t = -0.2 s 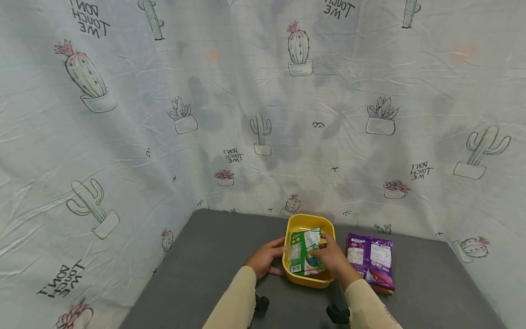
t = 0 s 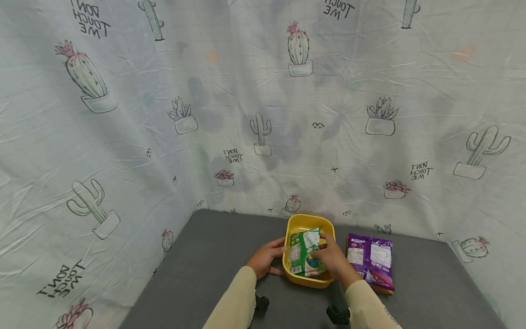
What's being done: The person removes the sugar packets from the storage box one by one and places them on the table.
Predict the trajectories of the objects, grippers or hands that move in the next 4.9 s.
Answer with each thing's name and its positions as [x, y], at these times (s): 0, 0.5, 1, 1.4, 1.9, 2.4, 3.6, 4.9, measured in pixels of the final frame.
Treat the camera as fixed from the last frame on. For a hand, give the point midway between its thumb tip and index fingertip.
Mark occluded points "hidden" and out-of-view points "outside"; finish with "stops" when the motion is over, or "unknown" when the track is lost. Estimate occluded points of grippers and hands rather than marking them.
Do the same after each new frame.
green sugar packet: [307, 252] [308, 252] [307, 251] [309, 248] [317, 244] [329, 238] [358, 242] [370, 254]
right hand: [313, 245] [315, 246] [316, 244] [320, 241] [329, 238] [342, 233] [374, 239] [390, 251]

